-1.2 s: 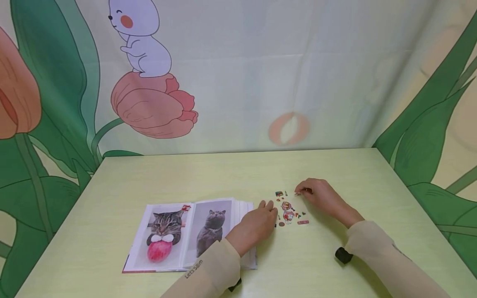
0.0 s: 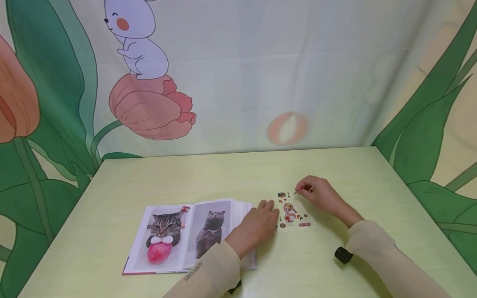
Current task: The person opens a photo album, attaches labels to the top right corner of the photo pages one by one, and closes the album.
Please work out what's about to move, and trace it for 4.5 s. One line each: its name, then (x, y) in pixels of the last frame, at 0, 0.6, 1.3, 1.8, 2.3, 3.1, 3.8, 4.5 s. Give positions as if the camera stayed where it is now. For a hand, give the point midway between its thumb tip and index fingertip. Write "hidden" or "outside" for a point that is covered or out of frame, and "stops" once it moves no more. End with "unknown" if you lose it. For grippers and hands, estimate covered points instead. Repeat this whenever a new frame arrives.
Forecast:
small heart-shaped sticker: (297, 193) (296, 192) (289, 190) (281, 188) (266, 192) (238, 199) (228, 205) (227, 207)
left hand: (265, 211) (266, 206) (248, 199) (228, 200) (214, 206) (215, 215) unknown
right hand: (286, 188) (283, 186) (277, 184) (270, 183) (257, 186) (232, 191) (223, 195) (221, 196)

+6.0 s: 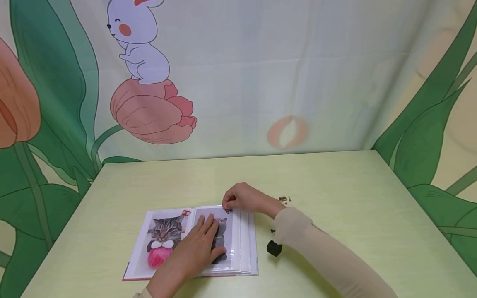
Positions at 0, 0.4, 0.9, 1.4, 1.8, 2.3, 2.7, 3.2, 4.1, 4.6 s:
right hand: (221, 202) (221, 200) (229, 198) (227, 209) stops

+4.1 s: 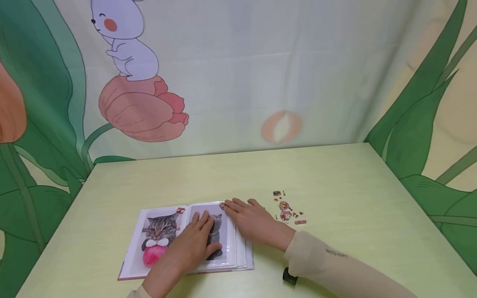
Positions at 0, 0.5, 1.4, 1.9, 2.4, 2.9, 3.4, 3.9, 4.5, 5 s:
right hand: (225, 205) (222, 206) (226, 203) (229, 203) (222, 209) (228, 202) (233, 210) (230, 214) stops

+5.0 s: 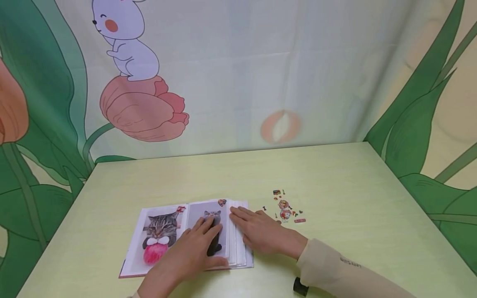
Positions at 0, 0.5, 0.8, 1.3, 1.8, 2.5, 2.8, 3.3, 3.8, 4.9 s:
left hand: (222, 232) (217, 224) (208, 218) (183, 209) (168, 214) (161, 227) (164, 232) (168, 236) (172, 233) (209, 212)

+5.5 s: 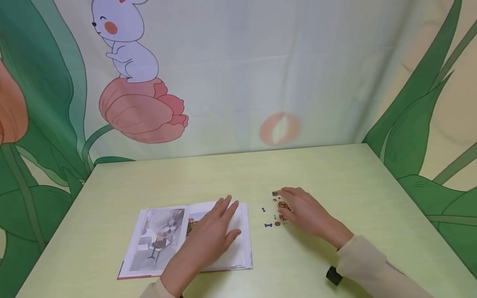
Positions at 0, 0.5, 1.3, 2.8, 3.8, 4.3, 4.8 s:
left hand: (233, 208) (252, 205) (262, 210) (261, 220) stops

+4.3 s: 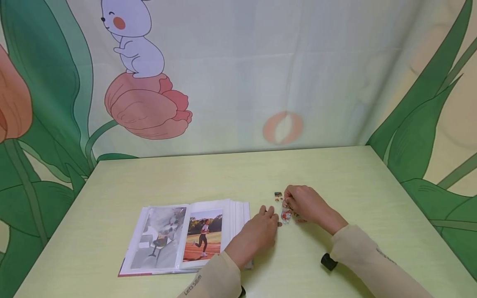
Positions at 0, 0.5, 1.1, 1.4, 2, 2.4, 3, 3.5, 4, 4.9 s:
cartoon girl sticker: (285, 204) (286, 200) (287, 198) (287, 199) (287, 199) (287, 201) (287, 201) (287, 201) (286, 197) (289, 193)
left hand: (264, 217) (265, 214) (265, 213) (265, 212) (267, 214) (268, 214) (282, 220) (286, 222) (287, 224) (284, 220)

